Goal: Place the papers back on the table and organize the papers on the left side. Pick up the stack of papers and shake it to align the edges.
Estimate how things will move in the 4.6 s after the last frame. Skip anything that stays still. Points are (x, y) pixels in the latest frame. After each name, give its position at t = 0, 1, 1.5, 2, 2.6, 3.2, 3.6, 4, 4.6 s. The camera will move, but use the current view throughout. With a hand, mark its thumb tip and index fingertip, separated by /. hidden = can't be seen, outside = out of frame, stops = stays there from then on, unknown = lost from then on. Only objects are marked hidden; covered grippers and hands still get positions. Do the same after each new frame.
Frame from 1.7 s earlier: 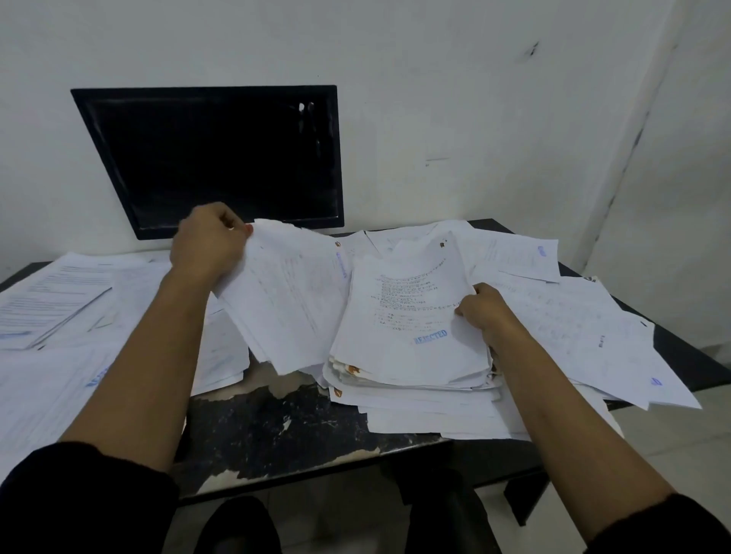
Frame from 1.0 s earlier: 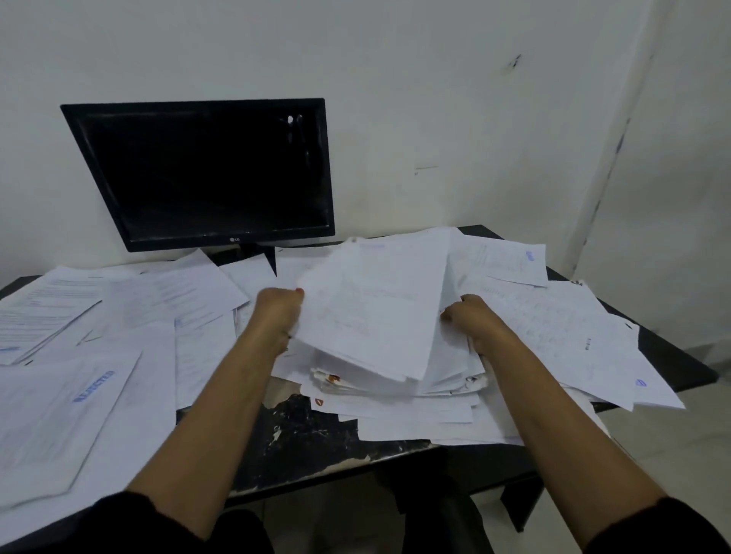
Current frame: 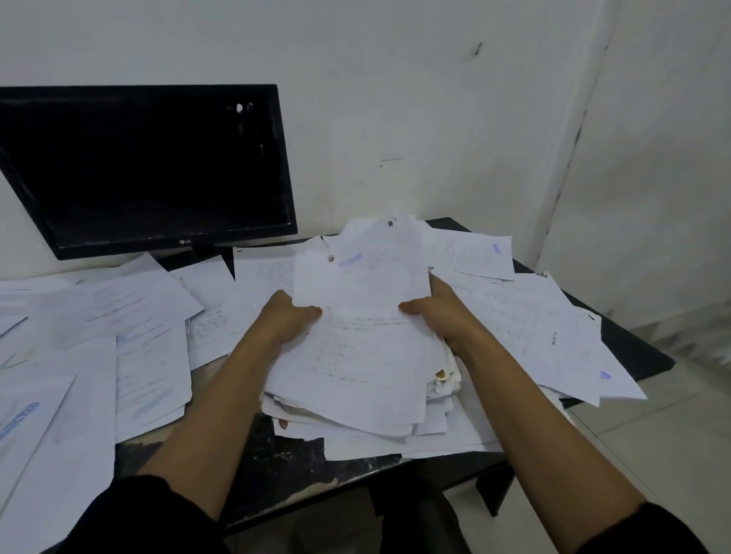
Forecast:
thick stack of papers: (360, 331) (371, 253) (372, 253) (372, 255) (366, 260) (369, 233) (345, 215) (346, 230) (331, 199)
left hand: (321, 306)/(301, 304) (330, 195)/(300, 173) (313, 199)/(289, 188) (276, 171)/(302, 182) (308, 111)/(231, 71) (361, 142)/(265, 50) (298, 175)/(283, 163) (296, 184)/(287, 181) (292, 187)/(268, 173)
right hand: (401, 306)/(402, 278) (418, 221)/(431, 197) (431, 201)/(437, 180) (421, 212)/(429, 194) (402, 217)/(409, 200) (414, 187)/(425, 169) (395, 180)/(406, 162) (390, 220)/(396, 197) (367, 211)/(375, 192)

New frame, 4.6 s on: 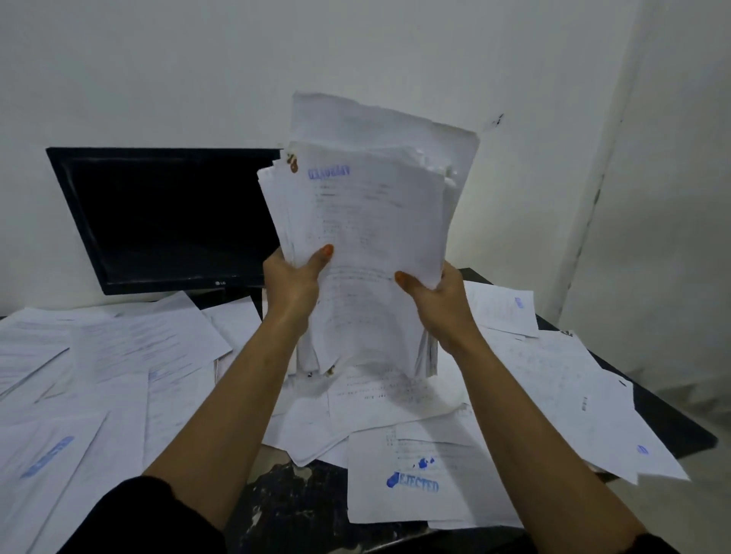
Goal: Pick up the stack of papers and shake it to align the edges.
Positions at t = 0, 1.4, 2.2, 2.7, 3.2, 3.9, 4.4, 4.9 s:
thick stack of papers: (365, 257) (364, 295) (362, 301) (368, 276) (363, 295) (362, 299) (359, 302) (354, 301)
left hand: (331, 245)/(309, 231) (326, 282)/(304, 270) (421, 227)/(396, 189) (325, 263)/(305, 242) (327, 316)/(315, 301) (328, 229)/(318, 213) (321, 244)/(308, 230) (320, 249)/(312, 233)
right hand: (399, 270)/(407, 252) (397, 282)/(410, 266) (394, 278)/(411, 259) (409, 261)/(415, 247) (392, 295)/(406, 280) (400, 245)/(417, 224) (400, 236)/(438, 208) (381, 209)/(402, 173)

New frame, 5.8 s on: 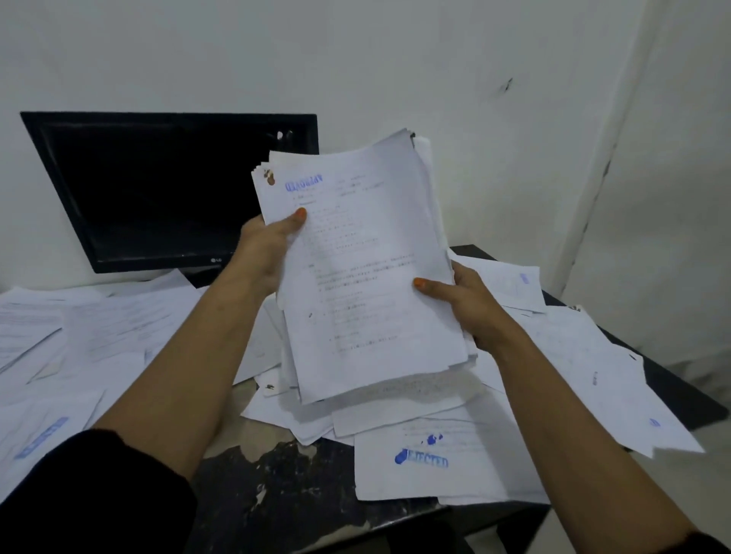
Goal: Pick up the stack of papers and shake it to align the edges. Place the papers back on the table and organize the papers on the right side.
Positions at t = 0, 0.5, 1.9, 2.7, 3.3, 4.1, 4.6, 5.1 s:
thick stack of papers: (360, 268) (406, 346) (413, 310) (364, 326) (386, 314) (418, 317) (387, 341) (373, 339)
handwritten sheet with small black mark: (577, 368) (577, 368) (577, 368) (577, 368) (577, 368) (577, 368) (566, 354) (527, 337)
left hand: (305, 211)/(305, 206) (370, 333)/(371, 333) (335, 353)/(333, 342) (313, 313)/(311, 312) (281, 293)/(302, 304) (370, 302)/(375, 315) (345, 330)/(349, 323) (338, 324)/(334, 322)
right hand: (415, 281)/(414, 268) (446, 345)/(449, 343) (458, 322)/(460, 311) (401, 318)/(410, 305) (426, 321)/(425, 307) (463, 328)/(460, 310) (479, 374)/(503, 324) (509, 315)/(516, 326)

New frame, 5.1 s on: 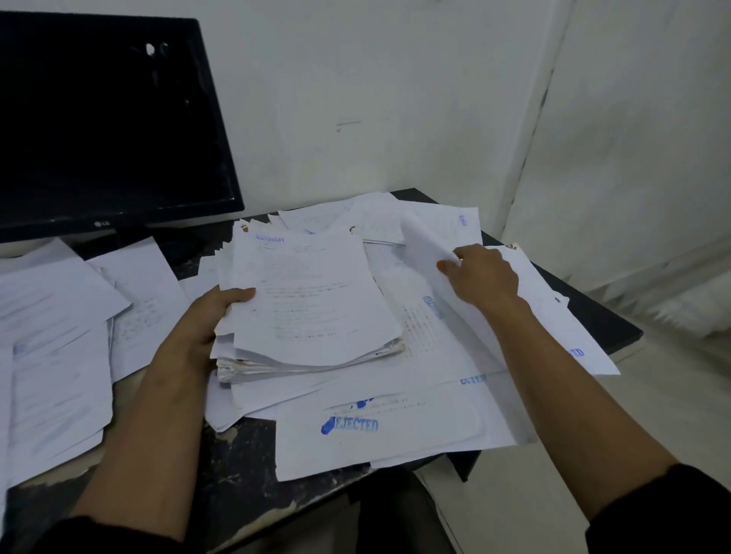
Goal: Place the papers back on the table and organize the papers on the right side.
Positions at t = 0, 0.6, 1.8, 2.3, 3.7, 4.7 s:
thick stack of papers: (303, 299) (278, 306) (306, 294) (308, 296) (299, 308) (283, 245)
handwritten sheet with small black mark: (463, 280) (347, 308) (308, 289) (310, 290) hidden hidden
handwritten sheet with APPROVED stamp in corner: (417, 222) (417, 222) (414, 219) (384, 203) (321, 300) (279, 244)
left hand: (257, 287)/(257, 285) (249, 264)/(269, 273) (260, 284)/(256, 274) (260, 282)/(257, 275) (253, 261)/(263, 273) (234, 261)/(228, 230)
right hand: (445, 259)/(453, 270) (375, 272)/(393, 253) (378, 243)/(386, 253) (395, 225)/(388, 217) (389, 274)/(390, 280) (334, 221)/(338, 202)

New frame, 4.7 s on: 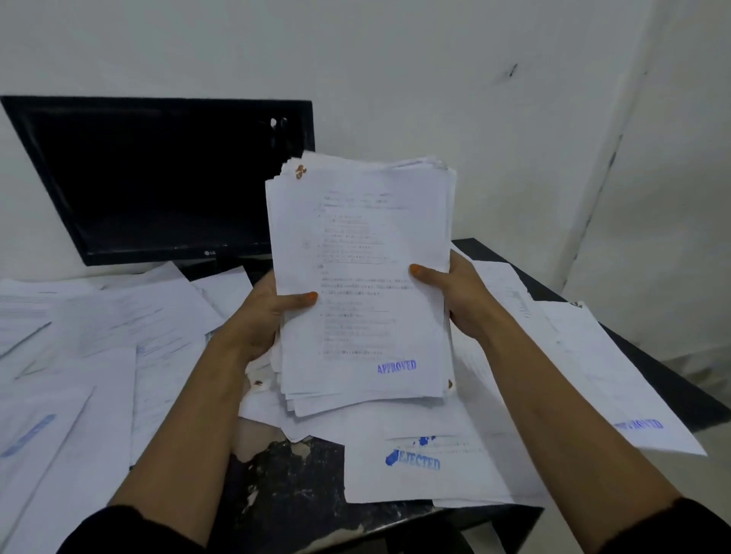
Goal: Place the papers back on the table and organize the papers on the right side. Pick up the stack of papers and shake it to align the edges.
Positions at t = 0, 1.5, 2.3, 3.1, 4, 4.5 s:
thick stack of papers: (363, 286) (349, 255) (450, 339) (488, 339) (436, 366) (410, 368)
left hand: (326, 296)/(318, 268) (303, 244)/(285, 220) (407, 330)/(394, 333) (412, 371)/(365, 331) (306, 336)/(321, 342) (323, 327)/(325, 327)
right hand: (410, 269)/(413, 251) (390, 218)/(406, 206) (486, 337)/(481, 321) (528, 340)/(517, 320) (479, 344)/(461, 328) (446, 342)/(430, 326)

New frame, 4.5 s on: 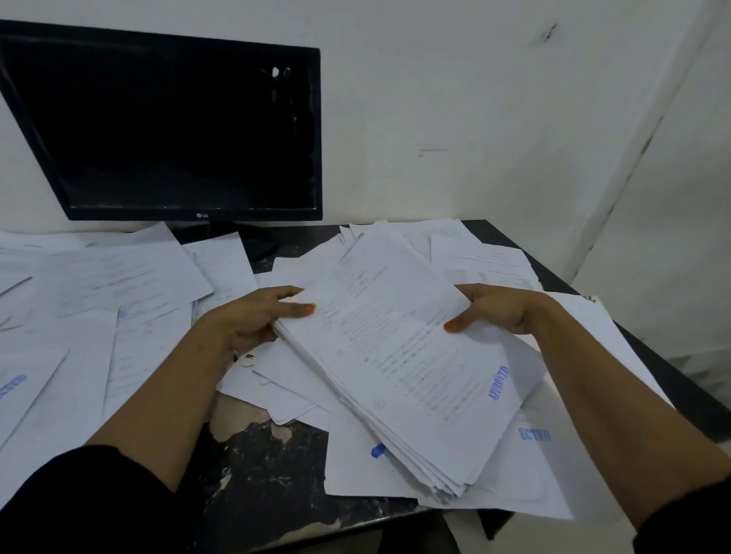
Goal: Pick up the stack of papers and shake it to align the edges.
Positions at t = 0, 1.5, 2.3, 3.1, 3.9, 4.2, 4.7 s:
thick stack of papers: (405, 354) (497, 296) (494, 182) (540, 247) (556, 255) (596, 210) (460, 259)
ink-blotted sheet stamped REJECTED: (371, 457) (371, 457) (371, 457) (433, 386) (427, 396) (429, 397) (420, 409)
left hand: (314, 305)/(319, 304) (406, 288)/(402, 272) (379, 351)/(357, 314) (444, 321)/(424, 294) (503, 346)/(451, 273) (498, 340)/(483, 306) (346, 211)/(400, 247)
right hand: (446, 330)/(431, 311) (539, 294)/(533, 279) (535, 196)/(548, 169) (585, 257)/(594, 232) (597, 272)/(608, 250) (618, 245)/(642, 223) (513, 274)/(508, 276)

